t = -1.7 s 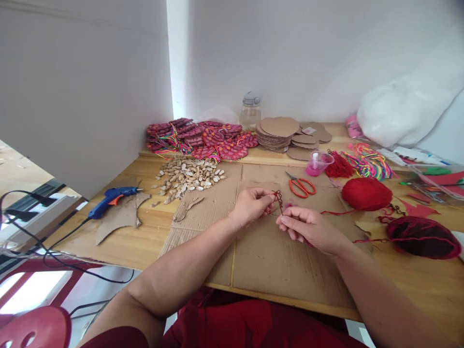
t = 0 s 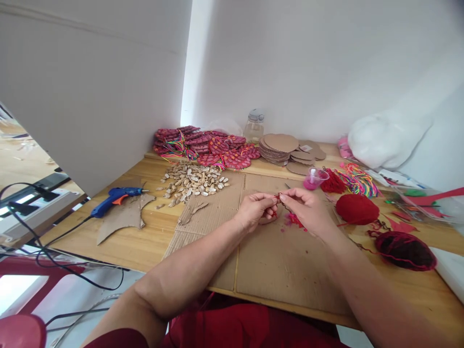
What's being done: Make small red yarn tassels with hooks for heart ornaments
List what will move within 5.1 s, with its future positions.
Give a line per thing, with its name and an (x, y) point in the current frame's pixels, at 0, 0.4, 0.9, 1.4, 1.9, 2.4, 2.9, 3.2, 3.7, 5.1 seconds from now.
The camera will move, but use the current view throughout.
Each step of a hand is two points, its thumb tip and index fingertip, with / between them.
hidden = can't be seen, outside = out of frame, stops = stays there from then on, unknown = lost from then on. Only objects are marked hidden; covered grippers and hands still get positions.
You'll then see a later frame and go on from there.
looped red and burgundy yarn: (278, 199) (275, 197) (274, 198) (275, 198) (278, 204) (277, 203) (273, 202) (276, 208) (285, 208) (278, 199)
left hand: (279, 199)/(279, 202) (275, 198)/(276, 202) (273, 199)/(274, 203) (273, 200)/(274, 204) (279, 213)/(281, 216) (274, 202)/(276, 207) (271, 202)/(271, 208) (271, 209)/(276, 214) (282, 210)/(284, 214) (280, 199)/(277, 204)
right hand: (281, 194)/(279, 195) (287, 196)/(287, 199) (279, 202)/(277, 202) (280, 205)/(278, 204) (279, 204)/(276, 205) (276, 208)/(279, 211) (274, 212)/(275, 217) (280, 210)/(279, 214) (285, 202)/(287, 205) (282, 199)/(280, 199)

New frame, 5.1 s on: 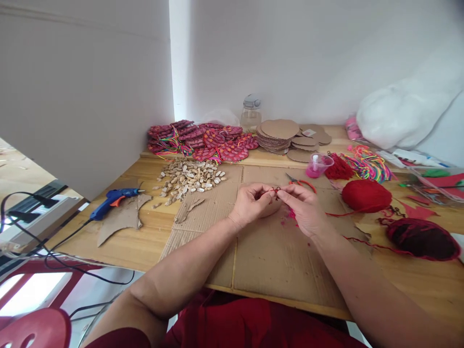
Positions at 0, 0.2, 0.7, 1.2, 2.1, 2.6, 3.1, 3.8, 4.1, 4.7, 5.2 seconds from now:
looped red and burgundy yarn: (276, 191) (279, 192) (273, 191) (273, 191) (269, 188) (268, 189) (266, 186) (263, 185) (264, 184) (266, 182) (266, 180)
left hand: (278, 192)/(275, 197) (279, 192)/(275, 198) (275, 190)/(273, 195) (274, 189)/(274, 194) (269, 185)/(270, 190) (269, 185)/(268, 191) (267, 184)/(267, 190) (262, 185)/(264, 189) (265, 187)/(266, 194) (270, 188)/(272, 193) (270, 188)/(273, 189)
right hand: (279, 191)/(278, 191) (285, 189)/(283, 190) (279, 192)/(279, 195) (288, 187)/(286, 188) (288, 181)/(278, 176) (274, 185)/(274, 184) (268, 179)/(270, 182) (267, 186)/(264, 186) (266, 185)/(265, 184) (269, 181)/(274, 183) (270, 182)/(275, 182)

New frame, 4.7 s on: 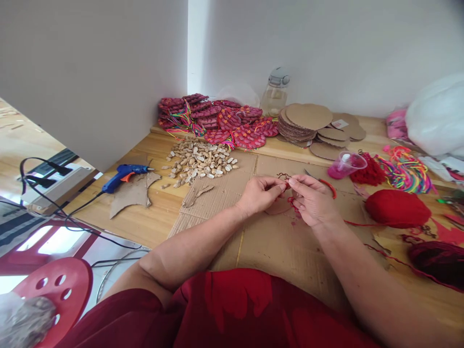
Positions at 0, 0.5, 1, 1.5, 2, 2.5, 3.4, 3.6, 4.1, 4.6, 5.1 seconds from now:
looped red and burgundy yarn: (283, 179) (284, 177) (283, 176) (279, 177) (274, 180) (292, 190) (277, 175) (278, 176) (282, 180) (279, 179) (277, 192)
left hand: (287, 186)/(288, 191) (288, 186)/(290, 187) (285, 186)/(288, 187) (278, 182)/(281, 183) (270, 181)/(272, 185) (288, 193)/(294, 194) (275, 172)/(275, 175) (280, 173)/(278, 176) (285, 179)/(281, 182) (279, 176)/(277, 179) (273, 191)/(278, 195)
right hand: (288, 180)/(292, 182) (289, 181)/(294, 181) (288, 179)/(293, 181) (284, 178)/(286, 182) (276, 193)/(277, 200) (291, 183)/(291, 187) (274, 191)/(279, 191) (276, 189)/(278, 190) (284, 180)/(286, 182) (293, 179)/(292, 179) (283, 195)/(284, 201)

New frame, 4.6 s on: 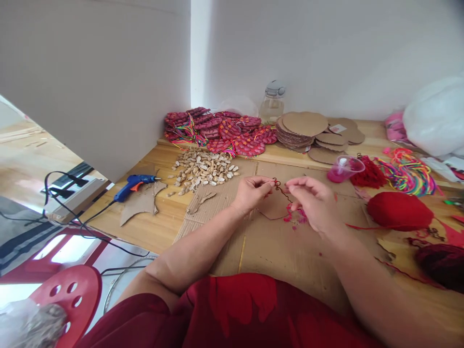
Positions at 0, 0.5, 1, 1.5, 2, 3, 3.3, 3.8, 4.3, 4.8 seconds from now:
looped red and burgundy yarn: (277, 185) (276, 197) (288, 195) (283, 188) (277, 183) (273, 184) (275, 184) (279, 187) stops
left hand: (277, 181)/(276, 184) (272, 196)/(277, 200) (284, 195)/(290, 196) (280, 187)/(284, 187) (277, 181)/(276, 183) (271, 182)/(272, 185) (271, 184)/(274, 185) (275, 189)/(280, 189) (279, 192)/(284, 192) (280, 192)/(287, 191)
right hand: (290, 184)/(290, 185) (282, 199)/(283, 206) (286, 192)/(289, 193) (280, 195)/(280, 194) (278, 189)/(281, 191) (283, 188)/(289, 186) (280, 186)/(281, 186) (276, 190)/(276, 189) (282, 186)/(285, 189) (284, 186)/(288, 188)

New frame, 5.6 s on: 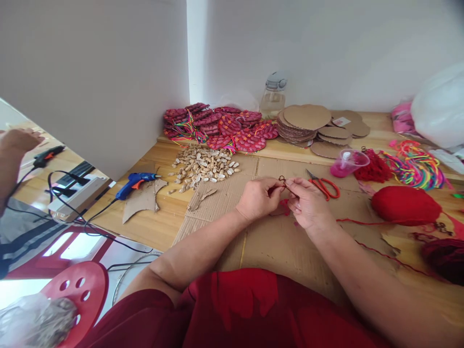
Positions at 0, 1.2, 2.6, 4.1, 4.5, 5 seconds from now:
looped red and burgundy yarn: (282, 182) (289, 189) (277, 180) (286, 177) stops
left hand: (281, 189)/(286, 189) (284, 192)/(287, 193) (278, 178)/(275, 181) (289, 184)/(285, 187) (286, 187)/(283, 191) (281, 187)/(281, 190)

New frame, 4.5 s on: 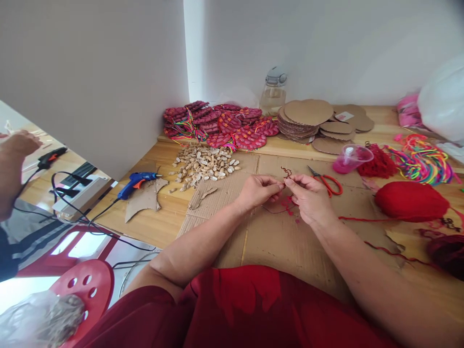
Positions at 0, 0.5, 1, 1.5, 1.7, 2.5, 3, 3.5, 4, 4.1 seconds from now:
looped red and burgundy yarn: (286, 174) (284, 174) (276, 178) (291, 186) (287, 183) (282, 177) (277, 175) (279, 178) (281, 177) (282, 176)
left hand: (286, 185)/(284, 189) (282, 184)/(281, 188) (273, 180)/(277, 180) (284, 190)/(289, 192) (281, 183)/(286, 183) (284, 179)/(281, 180) (275, 176)/(275, 177) (275, 180)/(278, 179) stops
right hand: (284, 179)/(288, 182) (282, 179)/(287, 181) (274, 189)/(276, 191) (287, 182)/(290, 184) (284, 188)/(286, 186) (286, 178)/(288, 181) (282, 178)/(284, 183) (280, 184)/(280, 187) (280, 183)/(279, 176) (281, 180)/(280, 177)

